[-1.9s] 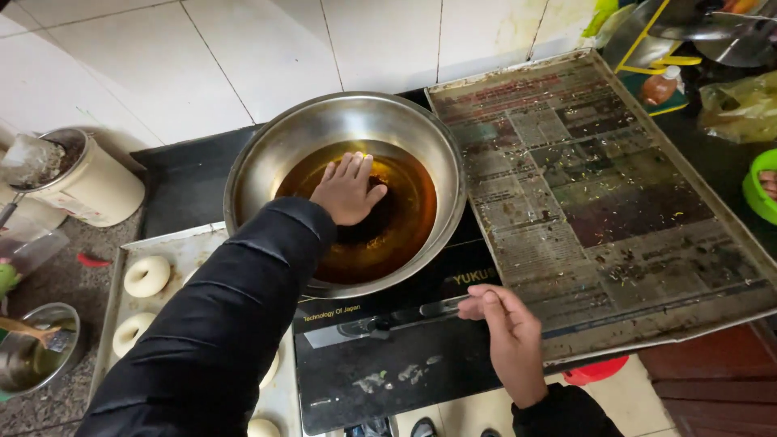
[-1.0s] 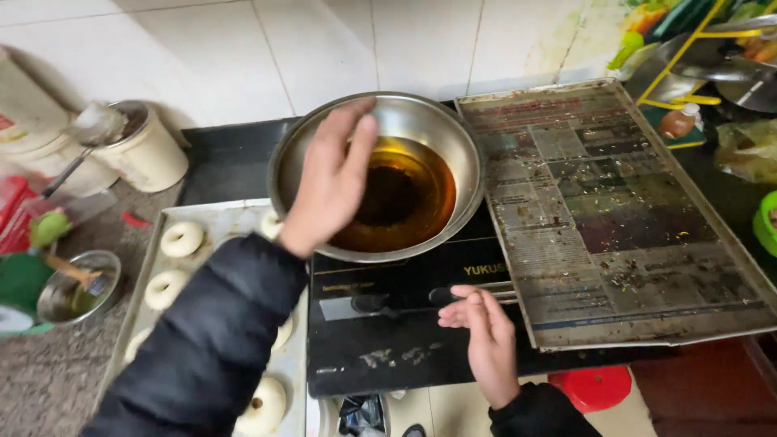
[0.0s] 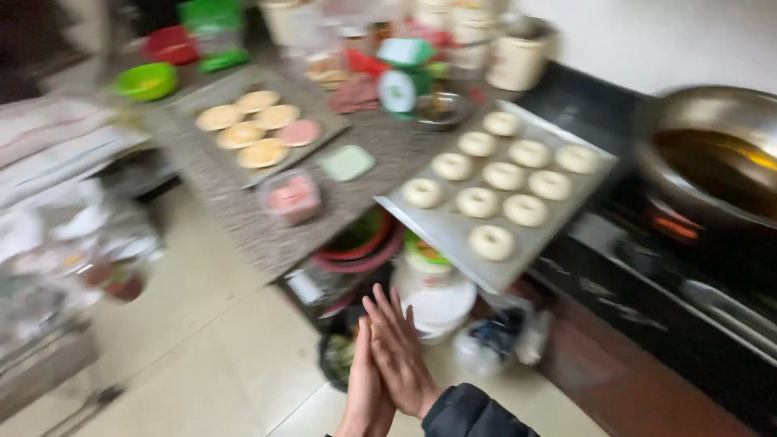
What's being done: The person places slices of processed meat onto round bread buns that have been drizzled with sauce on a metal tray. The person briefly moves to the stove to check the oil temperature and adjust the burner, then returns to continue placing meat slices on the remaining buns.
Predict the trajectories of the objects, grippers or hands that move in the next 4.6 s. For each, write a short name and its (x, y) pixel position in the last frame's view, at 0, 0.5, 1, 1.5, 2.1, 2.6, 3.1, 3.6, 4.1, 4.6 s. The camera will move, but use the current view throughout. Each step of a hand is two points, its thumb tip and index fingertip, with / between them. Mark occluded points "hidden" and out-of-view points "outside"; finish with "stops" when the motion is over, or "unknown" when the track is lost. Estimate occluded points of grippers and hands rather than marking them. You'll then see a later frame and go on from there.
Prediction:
white plastic basket: hidden hidden hidden (178, 134) (178, 134) (178, 134) (178, 134) (178, 131) (156, 143) (154, 144)
metal scraper with yellow handle: hidden hidden hidden hidden hidden hidden (168, 123) (168, 123) (168, 123) (186, 152)
left hand: (375, 368)/(396, 341) (29, 389)/(74, 359) outside outside (7, 133)/(42, 134) (72, 136)/(82, 140) (157, 138)/(156, 144) (178, 135)/(172, 142) (145, 159)/(142, 163) (142, 159)/(150, 167)
right hand: (373, 343)/(366, 299) (45, 394)/(78, 346) (5, 310)/(22, 290) outside (44, 139)/(63, 138) (75, 139)/(88, 145) (127, 153)/(133, 156) (144, 160)/(150, 166) (148, 145)/(163, 148) (175, 152)/(189, 158)

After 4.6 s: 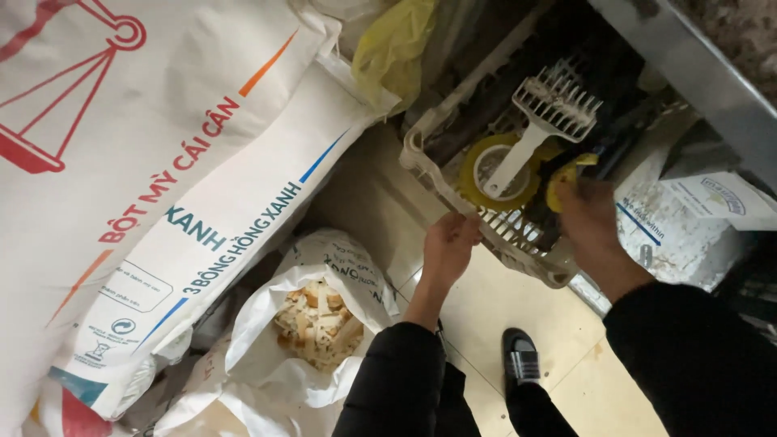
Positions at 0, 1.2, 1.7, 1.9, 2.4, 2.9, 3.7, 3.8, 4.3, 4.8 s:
white plastic basket: (510, 170) (520, 148) (535, 110) (541, 113) hidden hidden hidden hidden hidden hidden
metal scraper with yellow handle: (571, 176) hidden hidden hidden outside outside outside outside outside outside
left hand: (472, 214)/(472, 220) (526, 186)/(510, 203) (556, 155)/(543, 165) (529, 233)/(530, 241) outside outside outside outside outside outside

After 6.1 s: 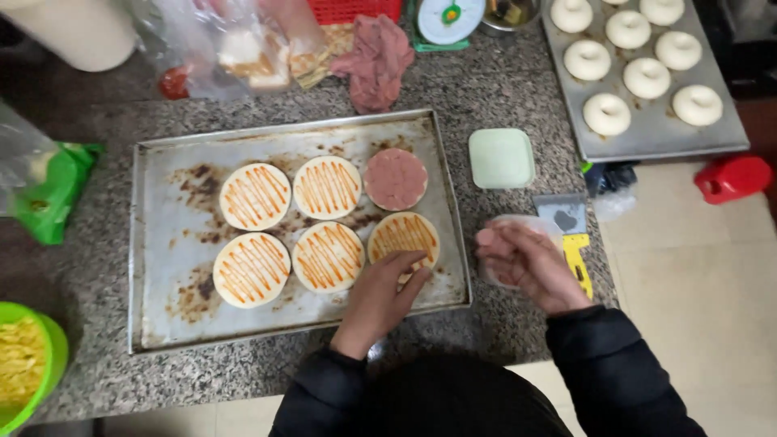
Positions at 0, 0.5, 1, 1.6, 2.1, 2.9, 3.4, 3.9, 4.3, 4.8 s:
handful of pink meat slices: (495, 246) (434, 249) (453, 232) (442, 244) (433, 248) (444, 238) (454, 241) (444, 239) (436, 241) (442, 240)
pink meat slice: hidden hidden hidden hidden hidden (388, 233) (402, 227) stops
left hand: (427, 270)/(426, 255) (421, 246)/(416, 242) (402, 224)/(397, 229) (404, 219)/(395, 222) (427, 239)/(420, 236) (397, 234)/(394, 241) (406, 231)/(398, 238) (409, 230)/(402, 236) (430, 243)/(425, 236) (408, 240)/(404, 242)
right hand: (503, 229)/(490, 232) (441, 228)/(421, 233) (452, 214)/(438, 216) (437, 233)/(432, 235) (429, 238)/(424, 241) (441, 231)/(432, 225) (448, 222)/(433, 227) (446, 226)/(436, 224) (438, 230)/(429, 226) (436, 237)/(430, 228)

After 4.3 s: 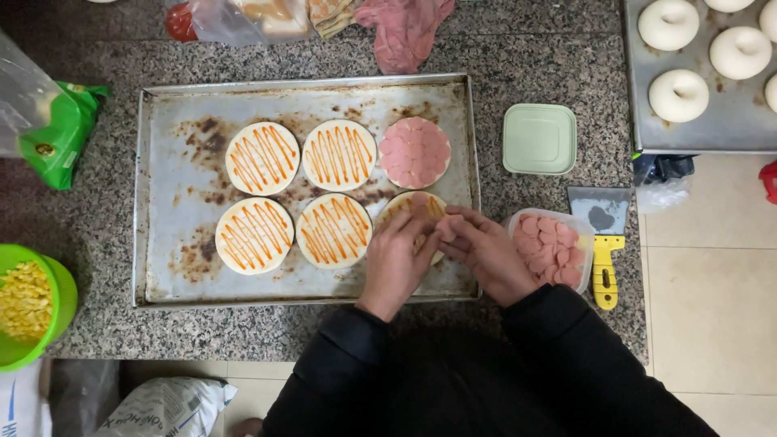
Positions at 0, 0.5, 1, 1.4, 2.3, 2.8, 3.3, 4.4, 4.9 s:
pink meat slice: hidden hidden hidden hidden (402, 226) (417, 238) (416, 238) hidden hidden
left hand: (440, 235)/(436, 226) (417, 227)/(413, 227) (421, 229)/(412, 235) (419, 226)/(409, 232) (416, 233)/(412, 232) (418, 241)/(413, 240) (420, 238)/(410, 235) (441, 248)/(433, 248) (421, 250)/(418, 254)
right hand: (452, 219)/(443, 212) (449, 227)/(444, 214) (462, 215)/(457, 210) (461, 217)/(457, 211) (456, 223)/(447, 215) (461, 225)/(454, 211) (459, 223)/(452, 212) (448, 238)/(436, 217) (453, 229)/(447, 216)

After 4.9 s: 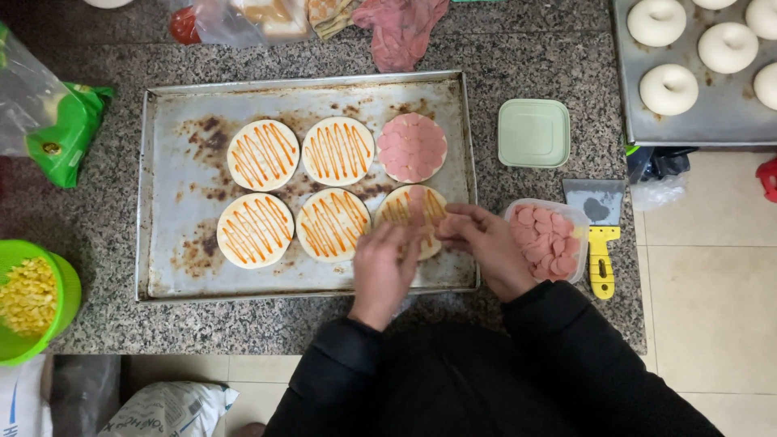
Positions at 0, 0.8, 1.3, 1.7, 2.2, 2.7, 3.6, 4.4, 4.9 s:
handful of pink meat slices: (450, 227) (458, 224) (458, 223) (456, 225) (450, 225) (439, 227) (440, 219) (443, 214) (433, 217)
pink meat slice: hidden hidden hidden hidden hidden hidden (381, 208) (401, 191) (402, 190)
left hand: (418, 240)/(416, 243) (420, 253)/(413, 251) (414, 242)/(413, 221) (413, 241)/(409, 231) (416, 258)/(417, 252) (426, 234)/(429, 223) (390, 213)/(383, 216) (399, 193)/(391, 195) (425, 210)/(424, 200)

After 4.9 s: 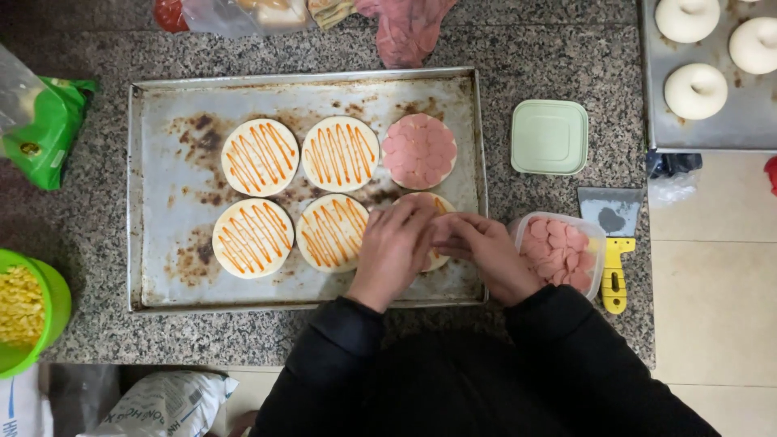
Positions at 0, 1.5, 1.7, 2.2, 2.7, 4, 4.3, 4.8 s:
left hand: (435, 227)/(434, 215) (393, 212)/(384, 215) (393, 211)/(382, 214) (421, 226)/(416, 219) (422, 228)/(415, 228) (395, 235)/(390, 233) (392, 229)/(386, 226) (375, 225)/(373, 224)
right hand: (451, 218)/(438, 221) (456, 216)/(444, 226) (456, 215)/(443, 226) (459, 215)/(446, 224) (462, 216)/(446, 228) (460, 219)/(450, 240) stops

